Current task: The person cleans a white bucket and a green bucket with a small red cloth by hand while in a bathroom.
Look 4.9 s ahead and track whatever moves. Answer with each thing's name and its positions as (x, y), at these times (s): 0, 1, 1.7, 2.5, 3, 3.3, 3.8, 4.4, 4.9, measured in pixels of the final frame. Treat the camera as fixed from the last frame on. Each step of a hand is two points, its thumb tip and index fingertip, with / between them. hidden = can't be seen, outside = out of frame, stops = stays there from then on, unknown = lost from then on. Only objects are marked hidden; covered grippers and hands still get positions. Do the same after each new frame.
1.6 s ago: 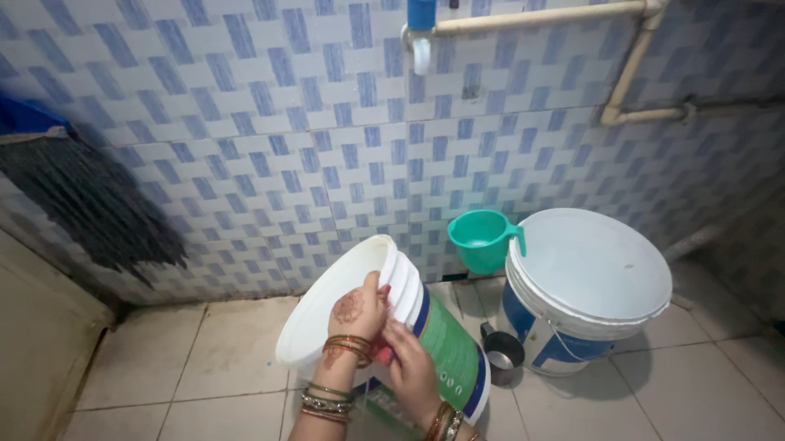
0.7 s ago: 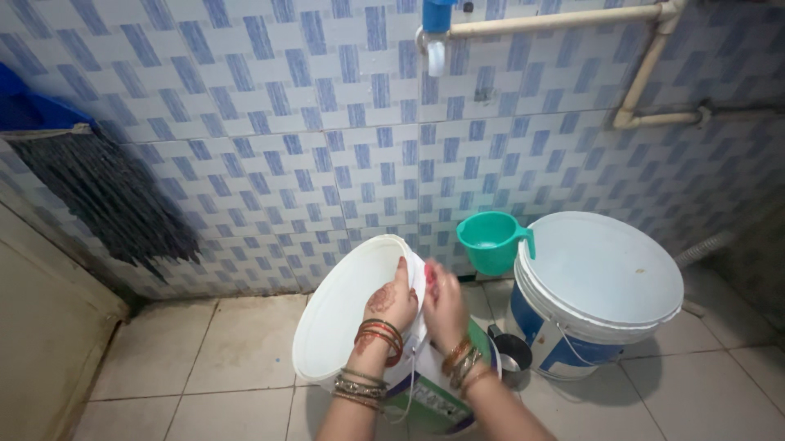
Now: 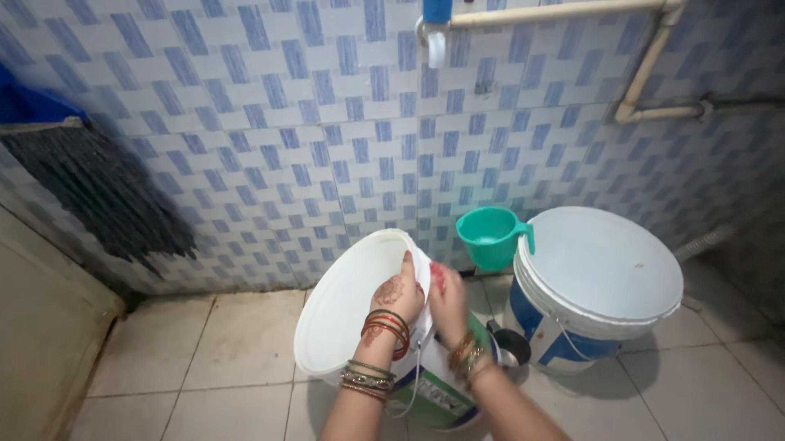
white bucket with green label: (392, 331) (399, 330) (399, 327) (401, 326) (403, 339) (387, 345) (389, 333) (397, 331) (396, 332)
small red cloth: (438, 274) (433, 297) (425, 295) (433, 299) (448, 270) (413, 317) (453, 284) (443, 277) (455, 266)
left hand: (415, 278)/(403, 246) (415, 275)/(398, 243) (412, 270)/(402, 238) (415, 274)/(404, 242) (411, 297)/(418, 259) (405, 272)/(399, 282) (414, 281)/(398, 284) (435, 279)/(424, 277) (432, 278)/(421, 273)
right hand: (435, 278)/(433, 266) (422, 326)/(433, 292) (417, 324)/(428, 293) (422, 328)/(433, 297) (448, 280)/(451, 267) (414, 330)/(423, 300) (453, 288)/(455, 279) (448, 287)/(446, 274) (435, 301)/(448, 273)

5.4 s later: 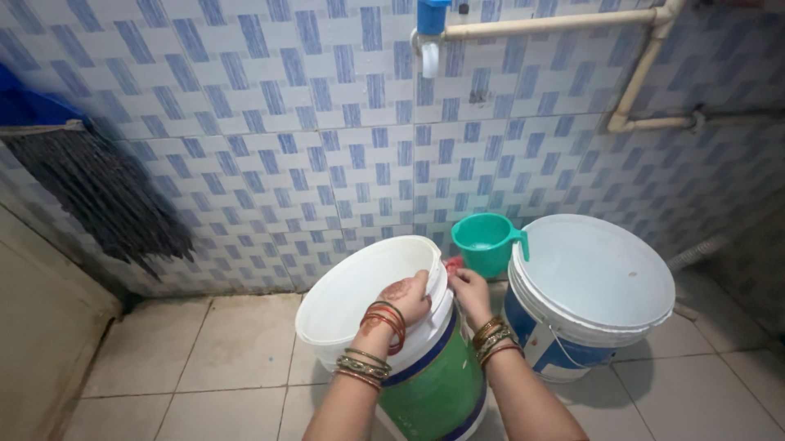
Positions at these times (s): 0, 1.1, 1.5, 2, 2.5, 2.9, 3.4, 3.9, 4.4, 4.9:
small red cloth: (453, 266) (441, 289) (447, 288) (434, 282) (444, 281) (435, 299) (447, 269) (453, 274) (427, 312) (424, 308)
left hand: (426, 298)/(420, 287) (415, 295)/(409, 286) (421, 314)/(416, 300) (400, 303)/(396, 279) (415, 292)/(410, 255) (414, 282)/(404, 246) (418, 293)/(418, 253) (423, 295)/(426, 253) (414, 289)/(415, 247) (406, 288)/(401, 249)
right hand: (452, 274)/(448, 274) (431, 296)/(445, 281) (443, 295)/(454, 278) (431, 291)/(440, 272) (439, 281)/(442, 273) (431, 304)/(436, 300) (444, 273)/(446, 268) (448, 276)/(449, 270) (424, 315)/(426, 310) (421, 313)/(424, 308)

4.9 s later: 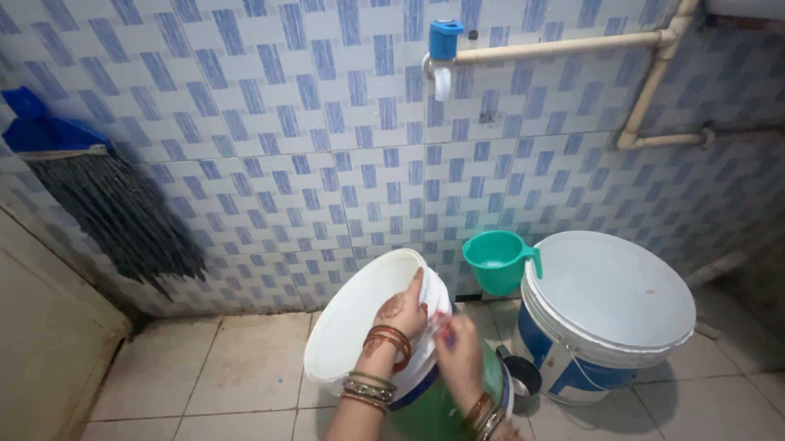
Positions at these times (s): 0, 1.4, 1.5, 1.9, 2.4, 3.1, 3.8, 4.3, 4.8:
small red cloth: (442, 327) (473, 313) (465, 309) (450, 292) (458, 291) (462, 298) (467, 301) (469, 273) (439, 345)
left hand: (423, 306)/(417, 267) (423, 304)/(410, 296) (428, 304)/(416, 293) (430, 306)/(423, 294) (431, 308)/(425, 295) (413, 319)/(414, 298) (431, 303)/(413, 308) (431, 309)/(421, 299) (433, 301)/(421, 264)
right hand: (438, 332)/(441, 326) (482, 297)/(480, 286) (475, 294)/(471, 283) (451, 299)/(450, 288) (455, 291)/(451, 285) (460, 305)/(460, 291) (466, 306)/(467, 298) (470, 277)/(472, 266) (433, 356)/(439, 346)

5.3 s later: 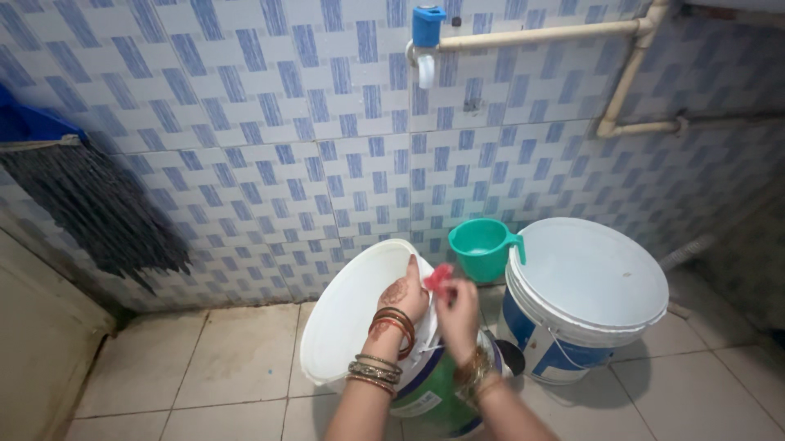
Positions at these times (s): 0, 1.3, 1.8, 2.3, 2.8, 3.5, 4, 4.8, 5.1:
small red cloth: (439, 282) (434, 327) (440, 309) (449, 275) (447, 274) (449, 277) (468, 279) (440, 320) (455, 325)
left hand: (421, 289)/(407, 254) (416, 286)/(404, 253) (422, 283)/(410, 248) (425, 291)/(418, 257) (419, 298)/(416, 261) (424, 295)/(419, 260) (438, 304)/(442, 262) (414, 292)/(401, 291) (411, 288)/(395, 289)
right hand: (443, 293)/(445, 287) (433, 339)/(440, 335) (439, 319)/(445, 316) (447, 288)/(454, 281) (447, 285)/(454, 278) (450, 290)/(454, 283) (464, 288)/(473, 282) (444, 334)/(440, 318) (473, 315)/(463, 316)

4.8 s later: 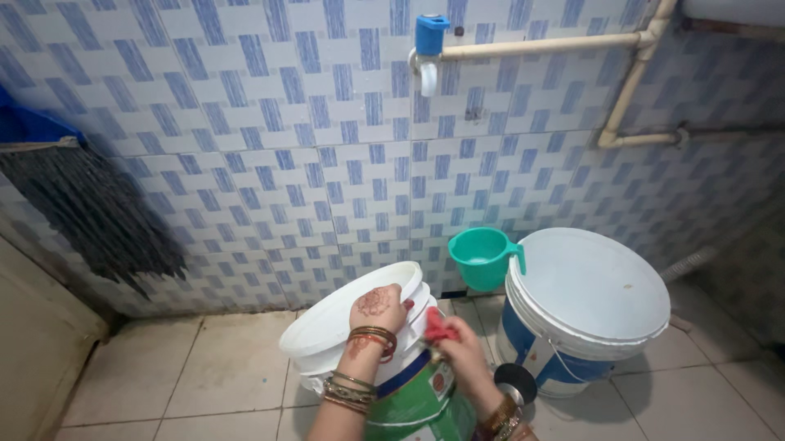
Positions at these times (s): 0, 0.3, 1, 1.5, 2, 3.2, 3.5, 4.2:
white bucket with green label: (385, 361) (387, 352) (392, 350) (390, 348) (394, 351) (392, 347) stops
small red cloth: (437, 330) (451, 335) (428, 291) (430, 285) (435, 285) (420, 333) (420, 328) hidden
left hand: (410, 301)/(397, 300) (407, 297)/(391, 298) (406, 299)/(398, 280) (409, 301)/(401, 276) (413, 299)/(406, 276) (399, 283)/(369, 257) (399, 283)/(370, 256) (408, 283)/(377, 258)
right hand: (440, 344)/(436, 328) (469, 326)/(460, 326) (428, 306)/(433, 284) (433, 286)/(430, 284) (435, 284)/(432, 285) (418, 330)/(416, 325) (417, 325)/(415, 309) (424, 318)/(422, 305)

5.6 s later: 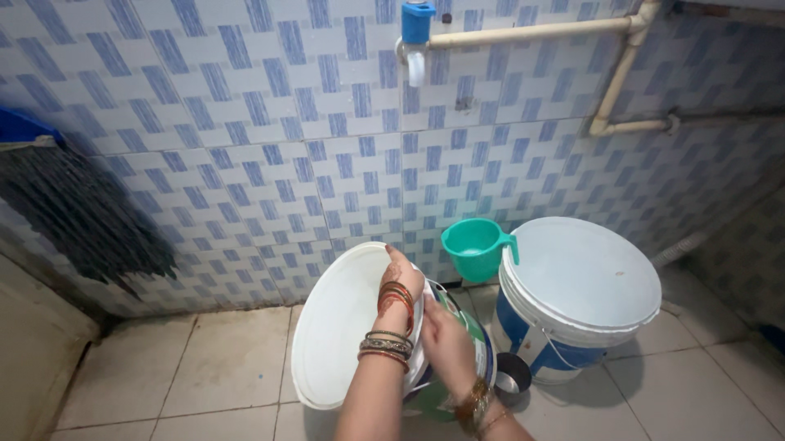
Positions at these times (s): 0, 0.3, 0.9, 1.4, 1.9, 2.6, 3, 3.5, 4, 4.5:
white bucket with green label: (392, 334) (394, 336) (394, 330) (397, 331) (397, 333) (394, 346) (410, 338) (400, 341) (401, 350) (403, 351)
small red cloth: hidden hidden hidden hidden hidden (423, 341) (455, 306) (455, 312) (445, 328) (446, 323)
left hand: (411, 271)/(380, 243) (410, 273)/(380, 245) (411, 271)/(381, 241) (421, 273)/(390, 245) (413, 270)/(389, 244) (415, 296)/(400, 300) (428, 304)/(411, 307) (431, 300)/(418, 294) stops
right hand: (427, 316)/(423, 298) (425, 324)/(426, 303) (426, 300)/(424, 281) (437, 305)/(432, 284) (433, 312)/(429, 293) (422, 343)/(422, 330) (453, 306)/(452, 295) (447, 306)/(450, 303) (440, 325)/(439, 319) (443, 321)/(445, 321)

